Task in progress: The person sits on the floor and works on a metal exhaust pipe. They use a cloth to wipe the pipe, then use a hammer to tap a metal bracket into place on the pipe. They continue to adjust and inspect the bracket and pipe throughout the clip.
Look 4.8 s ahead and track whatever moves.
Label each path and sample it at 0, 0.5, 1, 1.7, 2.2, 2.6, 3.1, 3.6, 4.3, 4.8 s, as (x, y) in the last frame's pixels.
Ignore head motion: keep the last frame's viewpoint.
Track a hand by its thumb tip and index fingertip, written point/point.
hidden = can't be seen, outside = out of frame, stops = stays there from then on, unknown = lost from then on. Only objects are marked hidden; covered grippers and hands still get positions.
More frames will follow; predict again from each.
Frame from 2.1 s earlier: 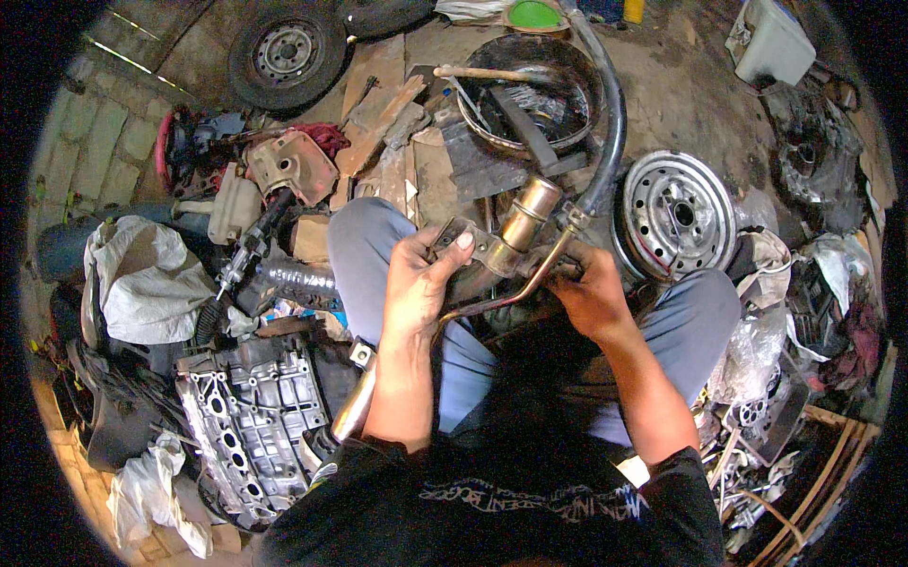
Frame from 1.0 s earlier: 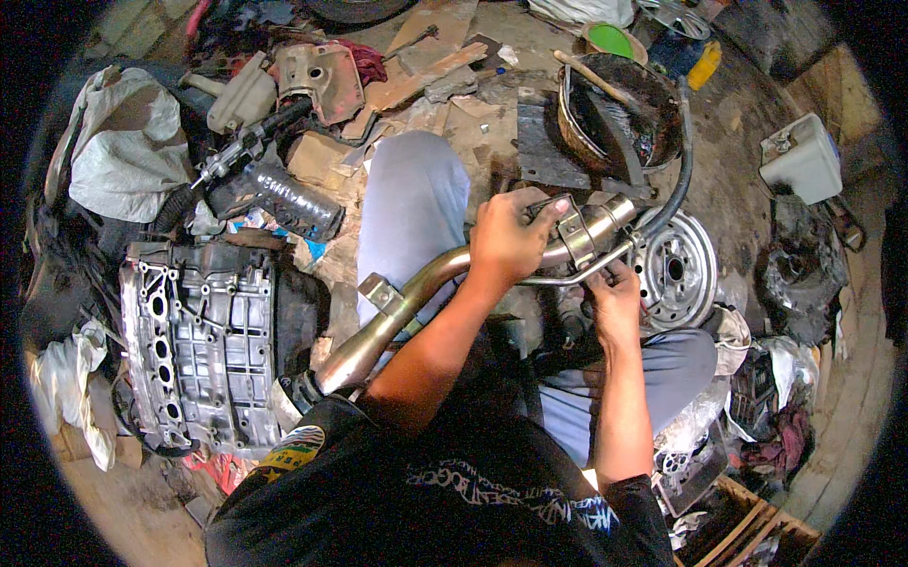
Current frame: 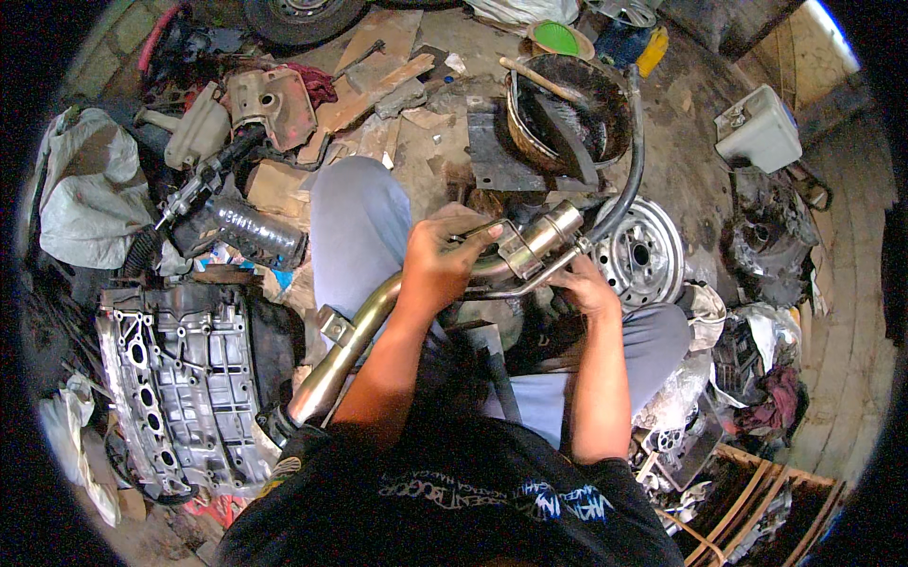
bent metal pipe with black rubber hose: (451, 272) (459, 288) (470, 289) (473, 284) (470, 304) (483, 275) (477, 272) (482, 276) (465, 276) (472, 296)
brass-coloured metal clamp bracket: (511, 247) (517, 275) (514, 270) (560, 260) (580, 255) (642, 277) (640, 284) hidden hidden hidden
metal clamp bracket with bolt hole: hidden hidden hidden hidden hidden hidden hidden (628, 258) (569, 271) (582, 273)
left hand: (498, 232)/(488, 225) (507, 259)/(504, 251) (512, 311)/(520, 302) (510, 307)/(512, 292) (507, 316)/(516, 273) (532, 288)/(525, 244) (523, 286)/(514, 245) (540, 291)/(529, 245) (532, 288)/(516, 242) (536, 317)/(523, 274)
right hand: (542, 277)/(538, 243) (637, 226)/(616, 208) (636, 221)/(619, 205) (533, 265)/(506, 265) (565, 264)/(564, 260) (627, 279)/(638, 284) (628, 284)/(630, 295) (644, 254)/(629, 248) (562, 281)/(560, 261) (553, 300)/(547, 270)

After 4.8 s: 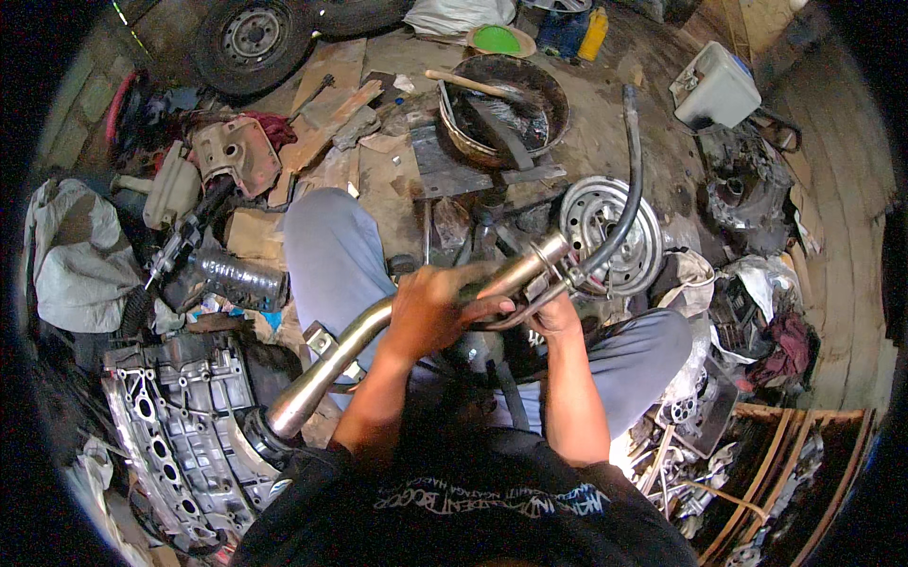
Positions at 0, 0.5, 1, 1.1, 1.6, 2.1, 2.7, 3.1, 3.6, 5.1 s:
metal clamp bracket with bolt hole: (546, 261) (501, 271) (500, 279) (542, 253) (554, 248) (500, 289) (523, 257) (521, 259) (501, 266) (498, 266)
left hand: (505, 310)/(486, 272) (511, 298)/(476, 256) (512, 305)/(477, 269) (514, 308)/(480, 269) (511, 307)/(480, 257) (515, 315)/(484, 271) (510, 311)/(482, 267) (526, 295)/(486, 275) (522, 286)/(476, 280) (518, 285)/(477, 283)
right hand: (522, 292)/(512, 265) (507, 286)/(513, 271) (521, 295)/(517, 298) (531, 283)/(528, 291) (532, 279)/(529, 269) (517, 298)/(513, 281) (532, 280)/(526, 287) (527, 285)/(524, 287) (519, 288)/(514, 287) (522, 300)/(517, 296)

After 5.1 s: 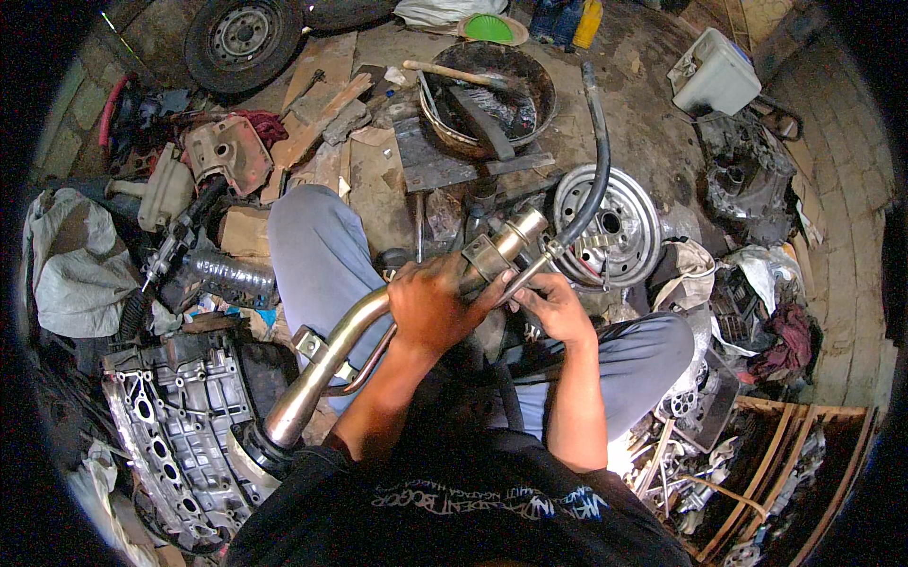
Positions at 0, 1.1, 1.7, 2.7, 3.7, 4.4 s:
metal clamp bracket with bolt hole: (485, 259) (523, 250) (627, 250) (486, 256) (486, 234) (490, 237)
left hand: (504, 280)/(463, 278) (503, 288)/(463, 272) (463, 253)/(457, 272) (504, 294)/(464, 277) (502, 271)/(463, 272) (504, 280)/(460, 274)
right hand: (511, 295)/(508, 290) (538, 264)/(526, 246) (629, 264)/(621, 246) (480, 235)/(468, 221) (542, 249)/(537, 233) (516, 266)/(523, 234)

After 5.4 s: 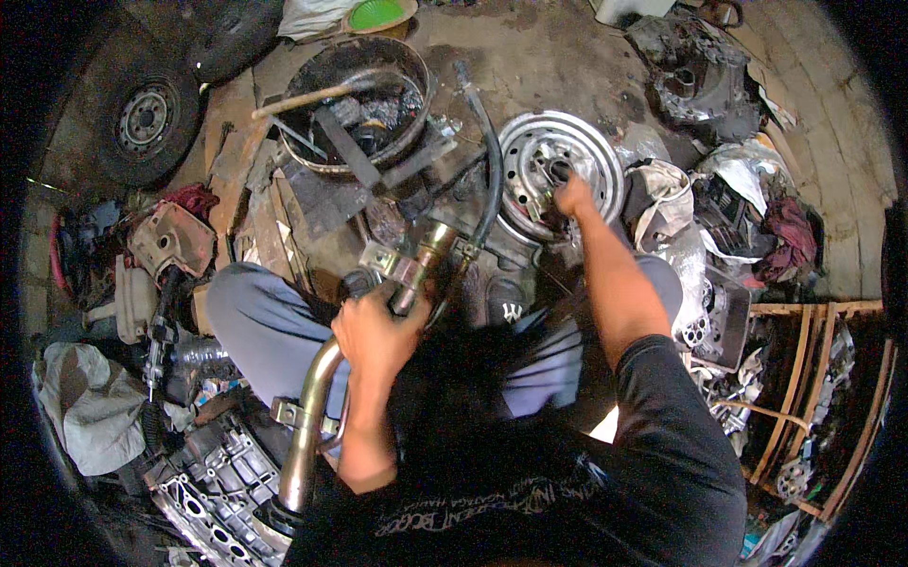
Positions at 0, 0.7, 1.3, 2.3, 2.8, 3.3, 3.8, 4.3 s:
bent metal pipe with black rubber hose: (376, 315) (379, 328) (380, 341) (384, 343) (388, 343) (385, 341) (384, 343) (376, 344)
brass-coloured metal clamp bracket: (550, 197) (557, 158) (455, 239) (419, 250) (414, 256) (434, 260) (427, 264) (420, 256)
metal clamp bracket with bolt hole: (393, 264) (403, 270) (413, 286) (422, 291) (428, 293) (425, 292) (422, 295) (414, 291)
left hand: (428, 303)/(392, 293) (434, 295)/(404, 308) (447, 323)/(414, 322) (456, 331)/(416, 333) (459, 332)/(420, 332) (456, 330)/(417, 328) (456, 331)/(414, 330) (449, 324)/(407, 326)
right hand: (566, 191)/(570, 173) (553, 161)/(562, 148) (482, 232)/(467, 238) (470, 263)/(448, 258) (460, 270)/(443, 262) (452, 249)/(430, 243) (480, 277)/(415, 264) (452, 256)/(413, 253)

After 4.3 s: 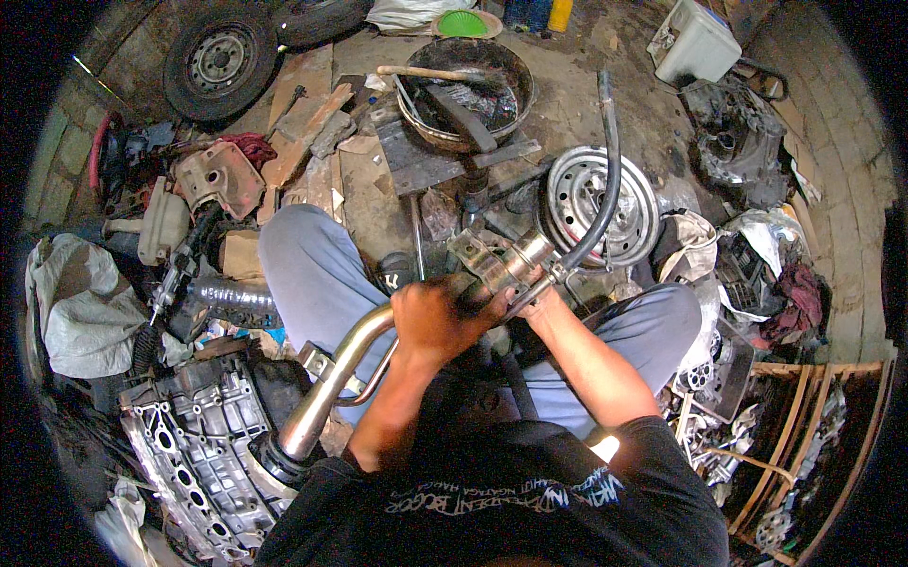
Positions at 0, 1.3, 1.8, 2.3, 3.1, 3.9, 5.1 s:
brass-coloured metal clamp bracket: (487, 237) (508, 215) (490, 239) (495, 231) (481, 224) (495, 230) (479, 226)
metal clamp bracket with bolt hole: (481, 261) (479, 255) (483, 260) (479, 258) (464, 247) (475, 255) (473, 246)
left hand: (508, 295)/(464, 293) (505, 291)/(460, 296) (508, 292)/(465, 287) (509, 291)/(466, 277) (498, 283)/(452, 242) (501, 291)/(450, 243) (502, 283)/(434, 236)
right hand: (514, 242)/(476, 236) (535, 241)/(502, 240) (520, 258)/(489, 256) (526, 250)/(498, 245) (527, 289)/(498, 246) (510, 258)/(511, 239) (521, 255)/(506, 241)

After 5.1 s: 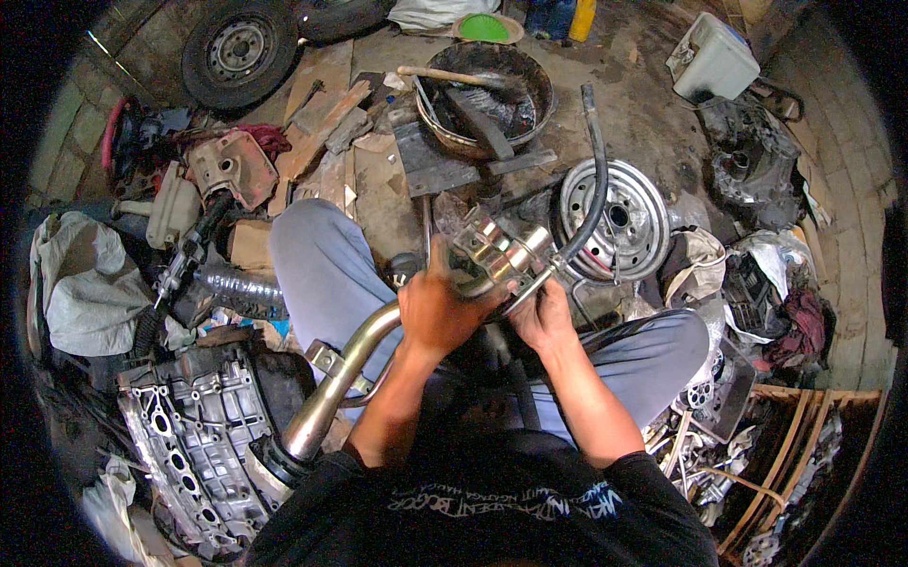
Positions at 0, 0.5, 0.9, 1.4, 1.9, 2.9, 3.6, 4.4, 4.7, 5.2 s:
bent metal pipe with black rubber hose: (443, 301) (443, 302) (445, 302) (447, 304) (436, 301) (437, 295) (429, 299) (441, 311) (447, 318) (447, 318)
brass-coloured metal clamp bracket: (491, 232) (504, 236) (502, 239) (503, 240) (486, 235) (505, 245) (504, 237) (529, 229) (547, 233) (571, 255)
metal clamp bracket with bolt hole: (484, 252) (484, 252) (488, 257) (487, 254) (468, 249) (466, 247) (461, 243) (448, 271) (461, 251) (479, 240)
left hand: (510, 291)/(446, 240) (507, 289)/(440, 242) (508, 294)/(452, 245) (510, 292)/(454, 243) (481, 262)/(440, 235) (477, 256)/(457, 223) (481, 257)/(452, 224) (477, 269)/(464, 251) (466, 258)/(453, 228) (478, 262)/(460, 231)
right hand: (531, 263)/(517, 249) (529, 268)/(507, 256) (523, 270)/(505, 250) (569, 264)/(518, 247) (505, 300)/(505, 259) (513, 282)/(503, 252) (535, 291)/(519, 254) (558, 247)/(555, 235) (581, 245)/(582, 238) (601, 258)/(605, 263)

